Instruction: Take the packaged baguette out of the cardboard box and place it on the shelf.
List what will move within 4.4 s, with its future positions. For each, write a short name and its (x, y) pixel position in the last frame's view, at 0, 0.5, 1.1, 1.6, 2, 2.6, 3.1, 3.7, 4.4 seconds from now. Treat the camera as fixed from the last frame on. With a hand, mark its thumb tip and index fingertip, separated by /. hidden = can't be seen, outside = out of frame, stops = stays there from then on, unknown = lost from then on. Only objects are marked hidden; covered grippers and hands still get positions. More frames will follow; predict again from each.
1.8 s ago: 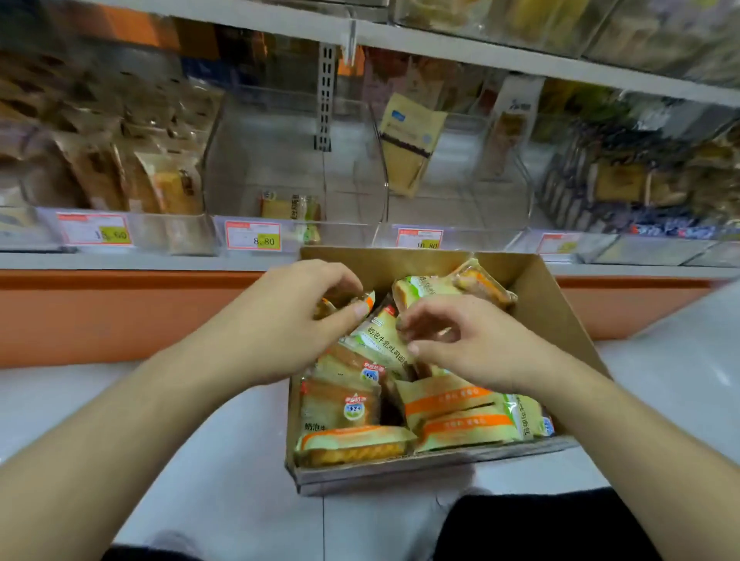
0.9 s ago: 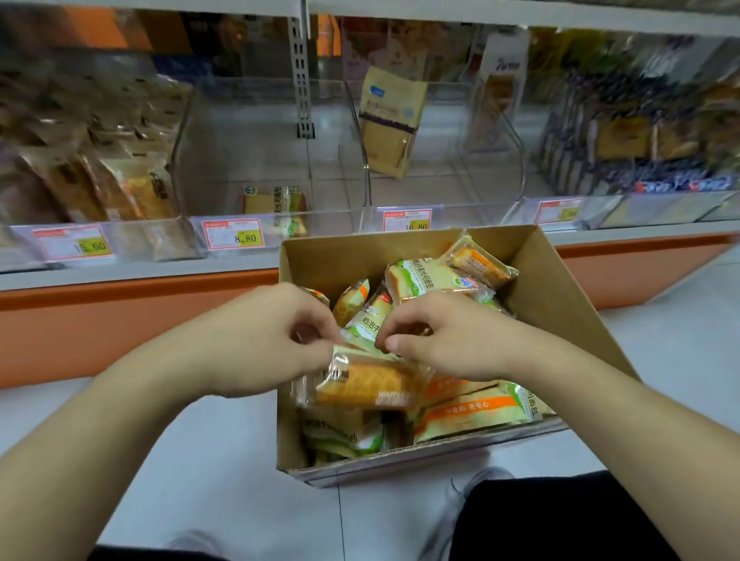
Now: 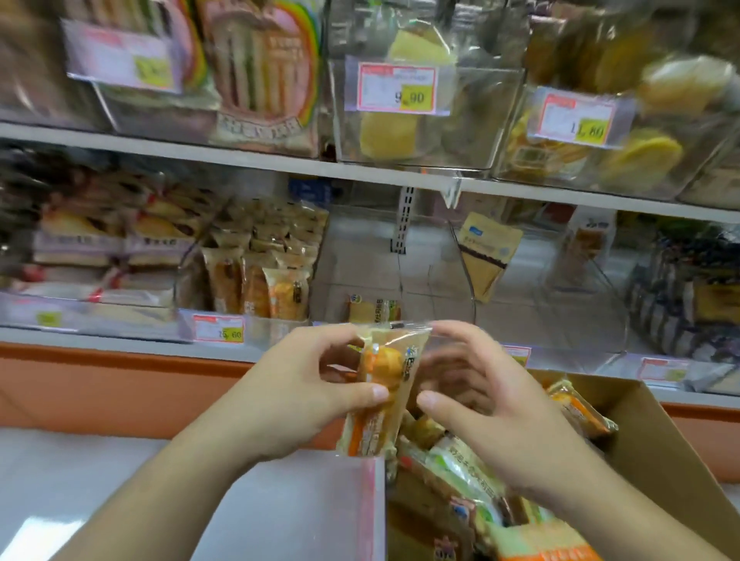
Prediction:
packaged waffle baguette: (380, 390) (242, 244) (264, 294) (273, 292) stops
packaged waffle baguette: (431, 416) (431, 416) (431, 416) (431, 416) (431, 416) (420, 428) (458, 410) (452, 387) (371, 329)
left hand: (386, 389)/(398, 350) (216, 264)/(210, 218) (224, 303)/(236, 277) (282, 298)/(281, 266) (427, 411)/(431, 378) (407, 399)/(416, 374) (388, 366)/(405, 357) (452, 402)/(447, 368) (336, 338)/(326, 296)
right hand: (420, 400)/(422, 333) (225, 225)/(226, 201) (235, 292)/(238, 269) (363, 301)/(362, 275) (516, 423)/(513, 401) (440, 428)/(421, 408) (480, 369)/(475, 374) (523, 346)/(506, 306) (423, 366)/(422, 328)

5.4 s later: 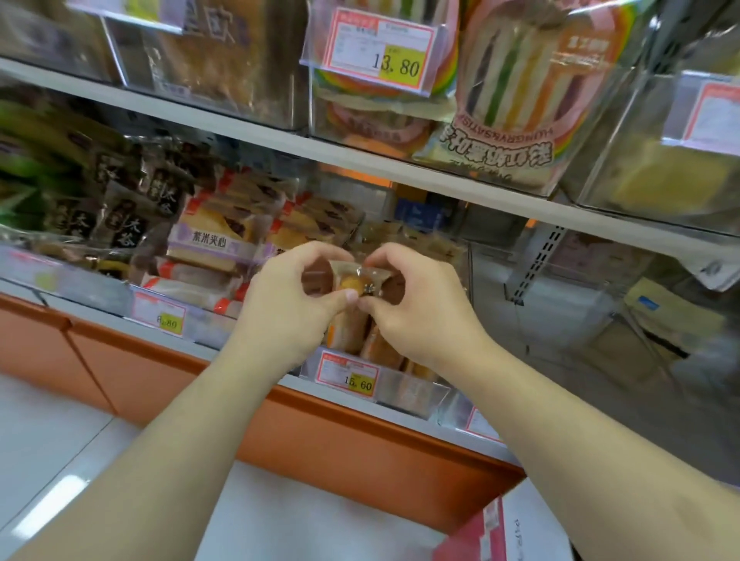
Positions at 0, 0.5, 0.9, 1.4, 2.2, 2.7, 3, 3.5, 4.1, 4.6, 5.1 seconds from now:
packaged waffle baguette: (350, 310) (348, 326) (346, 326) hidden hidden (389, 335) stops
packaged waffle baguette: hidden hidden hidden hidden outside outside outside outside (571, 469) (582, 469) (642, 508)
packaged waffle baguette: (523, 523) (523, 523) (523, 523) (523, 523) (523, 523) (523, 523) (523, 523) (525, 524) (528, 525) (616, 540) outside
left hand: (354, 294)/(352, 262) (345, 321)/(345, 286) (343, 319)/(341, 286) (460, 356)/(473, 322) outside (723, 529)/outside outside outside (594, 526)/(547, 458) (598, 522)/(573, 462) outside/(666, 528)
right hand: (357, 298)/(362, 271) (387, 334)/(385, 295) (385, 331)/(383, 296) (581, 403)/(580, 356) outside outside outside outside (543, 543)/(556, 547) (676, 524)/(679, 534) outside/(739, 510)

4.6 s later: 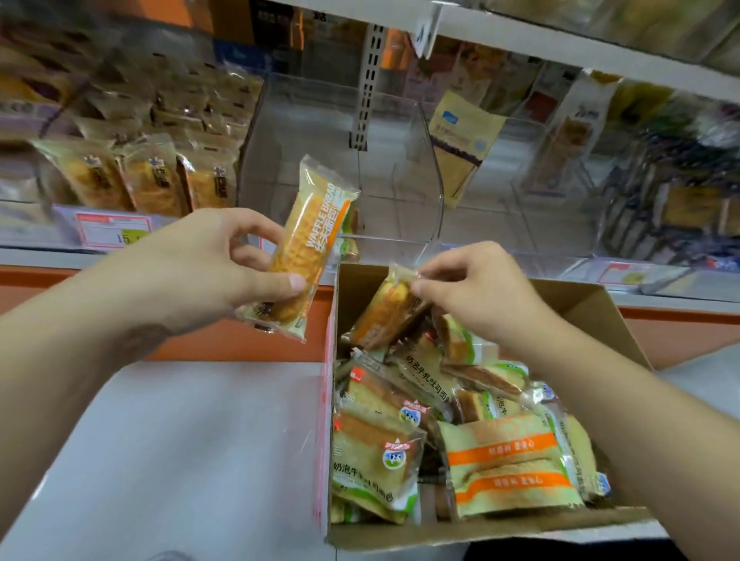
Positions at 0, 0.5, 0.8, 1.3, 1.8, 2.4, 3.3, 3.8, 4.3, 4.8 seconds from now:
packaged waffle baguette: (303, 249) (329, 260) (257, 221) (60, 125) (107, 118) (134, 150) (129, 151) (128, 149) (132, 154) (127, 155)
packaged waffle baguette: (385, 310) (389, 300) (315, 271) (186, 121) (165, 151) (195, 171) (175, 163) (183, 186) stops
left hand: (309, 284)/(303, 247) (338, 290)/(349, 271) (319, 291)/(317, 263) (132, 187)/(109, 165) (155, 168)/(131, 122) (148, 164)/(113, 127) (180, 159)/(165, 109) (168, 152)/(160, 127) (173, 160)/(165, 113) (137, 147)/(129, 81)
right hand: (416, 283)/(418, 289) (434, 225)/(423, 249) (337, 184)/(333, 203) (183, 108)/(213, 54) (171, 155)/(162, 103) (189, 175)/(198, 123) (230, 151)/(196, 126) (196, 103)/(193, 102) (186, 156)/(189, 133) (175, 170)/(175, 135)

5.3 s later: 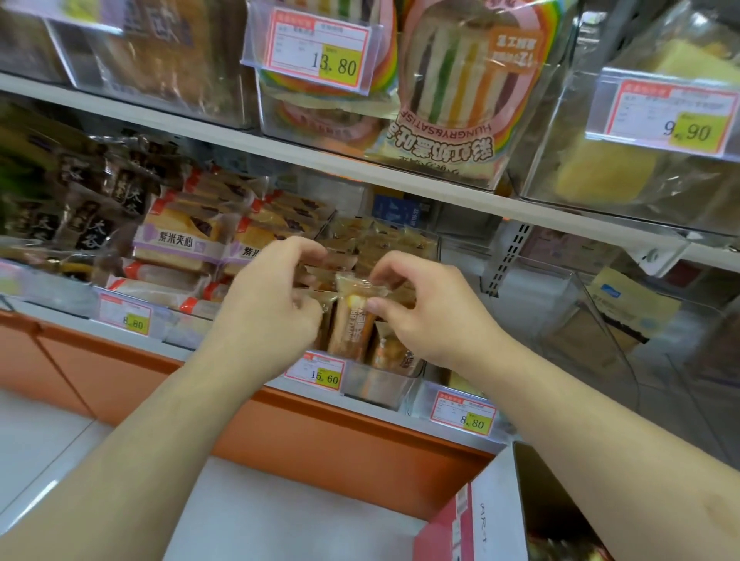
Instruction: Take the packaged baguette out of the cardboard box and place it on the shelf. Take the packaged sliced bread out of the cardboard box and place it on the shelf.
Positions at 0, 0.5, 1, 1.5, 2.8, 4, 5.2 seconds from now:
packaged waffle baguette: (353, 318) (344, 317) (333, 318) (349, 319) (356, 332) (343, 330) (343, 330)
left hand: (305, 297)/(325, 246) (356, 307)/(360, 267) (334, 308)/(342, 273) (353, 305)/(364, 269) (348, 302)/(355, 285) outside/(641, 524) outside/(689, 538)
right hand: (366, 301)/(368, 286) (376, 301)/(354, 287) (373, 315)/(355, 291) (380, 283)/(373, 283) (387, 305)/(382, 309) outside outside

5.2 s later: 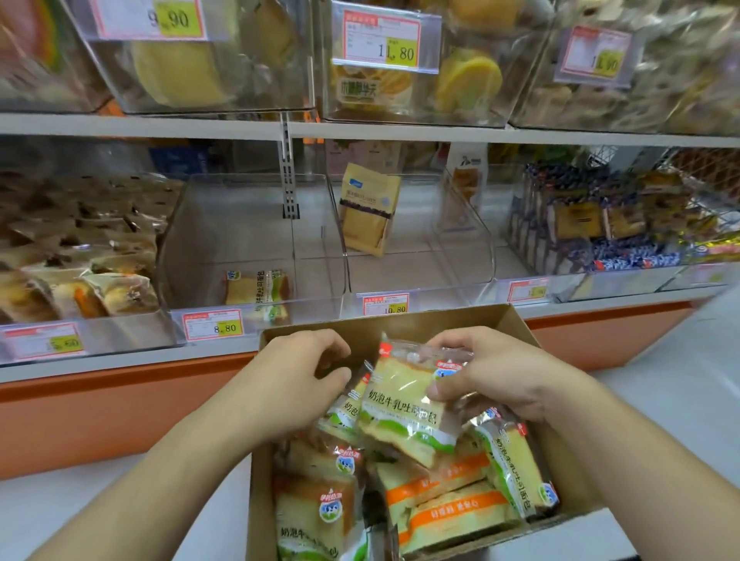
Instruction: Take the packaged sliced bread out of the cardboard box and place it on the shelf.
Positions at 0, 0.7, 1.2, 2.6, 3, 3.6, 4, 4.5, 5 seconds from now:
green-label sliced bread pack: (410, 399) (322, 354) (231, 222) stops
green-label sliced bread pack: (257, 291) (257, 291) (257, 291) (251, 266) (283, 231) (297, 226) stops
left hand: (352, 363)/(354, 342) (309, 327)/(319, 321) (153, 248)/(152, 225) (187, 226)/(192, 189) (261, 223)/(255, 199) (294, 209)/(292, 204) (282, 233)/(286, 185) (283, 227)/(280, 178) (337, 334)/(335, 295)
right hand: (433, 400)/(422, 367) (356, 362)/(362, 311) (240, 219)/(262, 196) (254, 262)/(250, 233) (279, 224)/(289, 204) (350, 252)/(346, 213) (351, 251)/(345, 218) (359, 251)/(354, 220) (409, 344)/(403, 316)

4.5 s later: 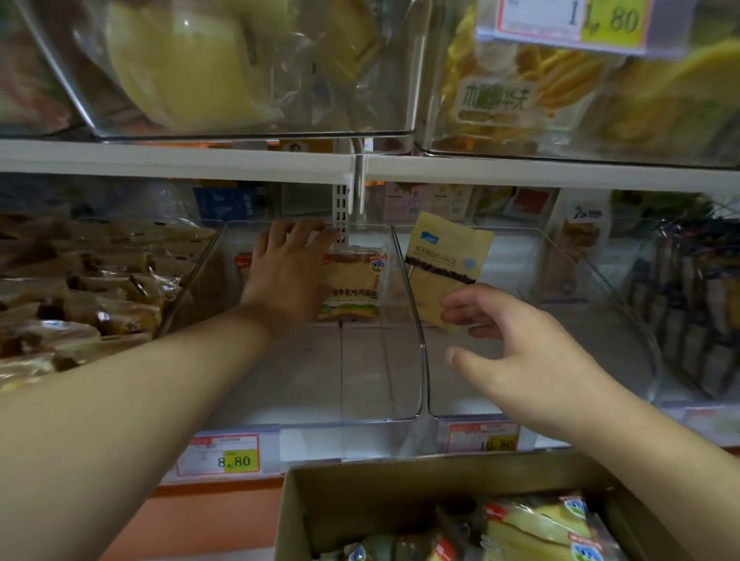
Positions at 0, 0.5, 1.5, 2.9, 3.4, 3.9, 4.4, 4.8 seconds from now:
green-label sliced bread pack: hidden outside outside outside outside outside outside (457, 556)
left hand: (332, 291)/(334, 229) (429, 558)/(425, 462) outside outside/(411, 549) outside/(361, 436) outside outside/(433, 508) outside/(369, 530)
right hand: (446, 348)/(439, 299) outside/(543, 502) outside/(576, 551) outside outside/(640, 540) (701, 514)/(644, 501) outside (545, 467)/(489, 393)

